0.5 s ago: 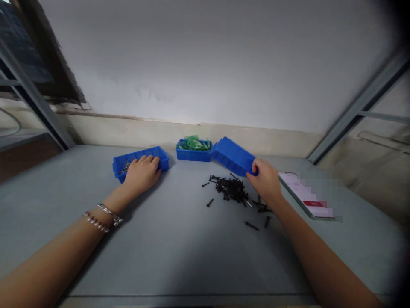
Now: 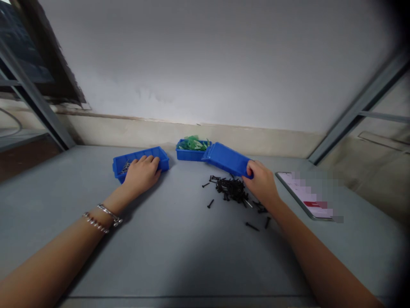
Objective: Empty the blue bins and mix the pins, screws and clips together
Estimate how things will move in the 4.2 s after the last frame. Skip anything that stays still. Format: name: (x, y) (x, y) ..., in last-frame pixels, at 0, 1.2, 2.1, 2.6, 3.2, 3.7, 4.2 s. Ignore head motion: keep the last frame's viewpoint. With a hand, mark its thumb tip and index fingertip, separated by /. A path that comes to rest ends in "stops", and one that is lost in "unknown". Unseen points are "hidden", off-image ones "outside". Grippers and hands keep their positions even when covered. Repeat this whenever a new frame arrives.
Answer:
blue plastic bin: (228, 160) (223, 168) (238, 167) stops
silver pin: (249, 203) (249, 203) (249, 203) (249, 203) (244, 189) (241, 177) (202, 195)
left hand: (159, 170)/(157, 165) (160, 170)/(157, 165) (160, 170)/(157, 166) (160, 170)/(157, 166) (160, 170)/(157, 166) (163, 166)/(162, 154) (199, 201)/(196, 199)
right hand: (247, 176)/(252, 175) (247, 178)/(249, 178) (261, 168)/(261, 167) (258, 167)/(261, 154) (254, 202)/(245, 197) (250, 182)/(246, 181) (201, 200)/(206, 195)

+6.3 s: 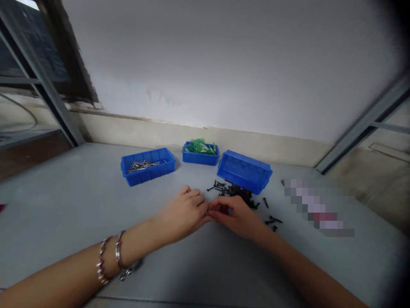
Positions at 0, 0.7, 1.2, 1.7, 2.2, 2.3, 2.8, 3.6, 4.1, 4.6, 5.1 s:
silver pin: (209, 209) (163, 160) (164, 160) (164, 160) (164, 160) (165, 161) (165, 160) (165, 160) (165, 161) hidden hidden
black screw: (265, 203) (266, 202) (266, 201) (249, 192) hidden hidden hidden hidden hidden hidden hidden
black screw: (270, 222) (270, 222) (270, 222) (270, 222) (269, 221) (260, 217) hidden hidden hidden hidden hidden
left hand: (213, 218)/(204, 213) (161, 158)/(158, 163) (160, 160)/(158, 165) stops
right hand: (210, 214)/(209, 218) (246, 191)/(250, 197) (269, 200)/(267, 200) (253, 197)/(250, 194) (279, 219)/(272, 218) (266, 211)/(261, 213) (276, 230)/(276, 224) (266, 239)/(271, 236) (245, 209)/(243, 211) (264, 200)/(264, 201) unknown

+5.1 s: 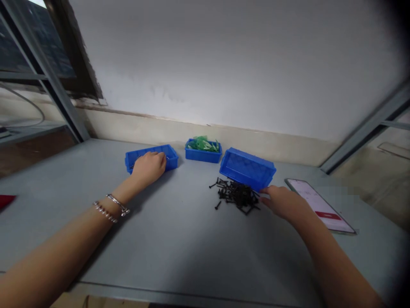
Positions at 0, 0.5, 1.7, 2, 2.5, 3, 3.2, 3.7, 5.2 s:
blue plastic bin: (248, 169) (248, 169) (248, 169) (247, 169) (249, 169) (260, 169) (263, 168) (266, 167) (260, 165)
blue plastic bin: (152, 158) (152, 158) (152, 158) (152, 158) (151, 158) (156, 158) (161, 158) (164, 160) (165, 163)
pile of silver pins: hidden hidden hidden hidden hidden (148, 159) (154, 159) (158, 160) (159, 172)
left hand: (164, 158)/(162, 162) (164, 158)/(161, 163) (165, 158)/(162, 162) (165, 158)/(161, 163) (166, 165)/(168, 160) (171, 168)/(176, 167) (174, 169)/(180, 169) (185, 173)/(181, 171) (185, 179)/(188, 177)

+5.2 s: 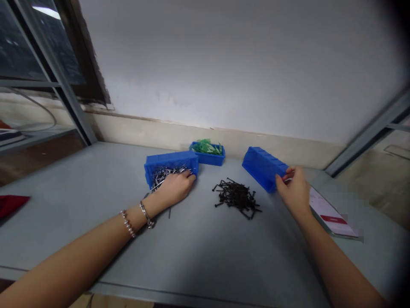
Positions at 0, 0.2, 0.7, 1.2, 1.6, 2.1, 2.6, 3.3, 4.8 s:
blue plastic bin: (171, 167) (171, 167) (171, 167) (171, 167) (171, 167) (175, 166) (174, 166) (176, 165) (184, 167)
pile of silver pins: (165, 175) (165, 176) (164, 176) (164, 175) (159, 177) (170, 189) (168, 191) (168, 190) (177, 196)
left hand: (191, 182)/(193, 180) (191, 182)/(192, 181) (191, 182)/(192, 181) (192, 181)/(193, 181) (189, 176)/(194, 174) (184, 159)/(175, 158) (182, 158)/(172, 159) (164, 160)/(170, 159) (181, 166)/(178, 163)
right hand: (277, 176)/(285, 173) (280, 176)/(289, 172) (292, 174)/(301, 172) (286, 174)/(293, 171) (265, 179)/(264, 176) (268, 179)/(266, 175) (267, 179)/(265, 174) stops

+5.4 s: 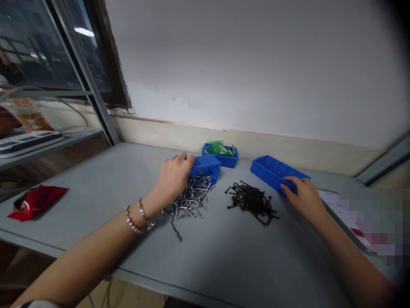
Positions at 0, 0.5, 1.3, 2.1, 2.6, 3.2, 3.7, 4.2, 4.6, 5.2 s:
blue plastic bin: (197, 169) (201, 167) (206, 172) (195, 164) (185, 162) (176, 158) stops
left hand: (182, 165)/(189, 165) (190, 167)/(194, 167) (199, 179)/(199, 177) (192, 168)/(189, 165) (182, 156)/(178, 154) (176, 152)/(173, 143) (181, 158)/(179, 151) (179, 160)/(181, 158) (179, 161)/(180, 159) (214, 188)/(213, 175)
right hand: (283, 183)/(282, 179) (282, 183)/(282, 179) (281, 184)/(281, 178) (281, 185)/(282, 178) (281, 185)/(282, 177) (282, 186)/(283, 178) (283, 186)/(283, 177) (238, 172)/(232, 161) (232, 167)/(225, 159) (238, 171)/(229, 167)

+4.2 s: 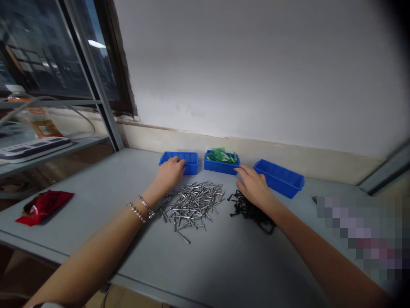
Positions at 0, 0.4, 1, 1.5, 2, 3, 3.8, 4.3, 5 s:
pile of silver pins: (194, 203) (194, 203) (195, 210) (195, 210) (196, 212) stops
pile of green clips: (222, 156) (223, 158) (225, 163) (226, 163) (226, 164) (226, 176) (225, 177) (225, 180) (225, 185)
left hand: (183, 167)/(184, 165) (183, 169)/(184, 166) (217, 196)/(216, 183) (218, 198)/(218, 188) (217, 199)/(222, 197) (217, 199)/(222, 197) (215, 199)/(221, 199) (215, 199)/(220, 198) (212, 193)/(212, 196)
right hand: (240, 180)/(235, 169) (234, 175)/(228, 167) (241, 179)/(231, 174) (240, 181)/(233, 177) (240, 182)/(233, 180) (238, 185)/(234, 187) (244, 176)/(237, 157) (242, 173)/(235, 164) (241, 178)/(238, 177)

